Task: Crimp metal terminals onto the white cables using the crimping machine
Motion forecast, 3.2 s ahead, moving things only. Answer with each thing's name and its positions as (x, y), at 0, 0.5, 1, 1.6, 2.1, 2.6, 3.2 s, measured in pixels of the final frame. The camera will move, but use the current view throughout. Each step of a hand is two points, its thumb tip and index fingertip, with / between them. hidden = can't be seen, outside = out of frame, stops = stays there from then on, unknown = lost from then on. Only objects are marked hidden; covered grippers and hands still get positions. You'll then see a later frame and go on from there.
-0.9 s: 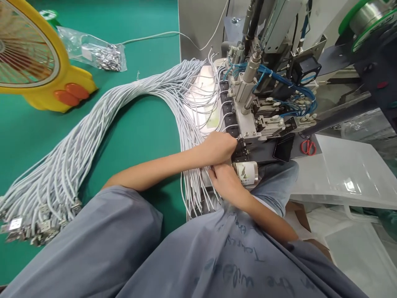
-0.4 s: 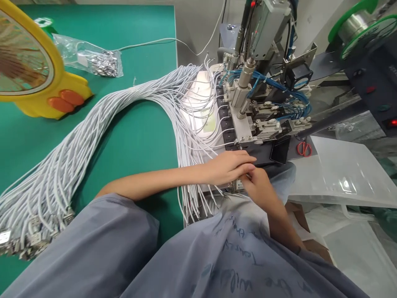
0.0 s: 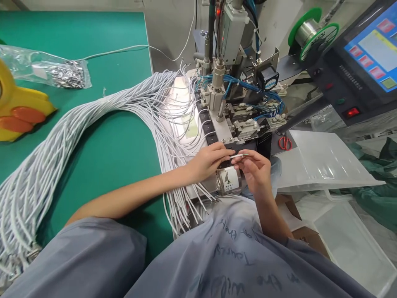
left hand: (228, 156)/(235, 155) (230, 159)/(232, 163) (227, 157)/(224, 162) (226, 158)/(231, 161) (227, 160)/(226, 163) (215, 159)/(223, 156) (218, 161)/(225, 158)
right hand: (240, 159)/(238, 155) (236, 157)/(232, 158) (235, 157)/(231, 163) (233, 157)/(230, 160) (231, 155)/(229, 161) (232, 154)/(232, 158) (230, 154)/(231, 157)

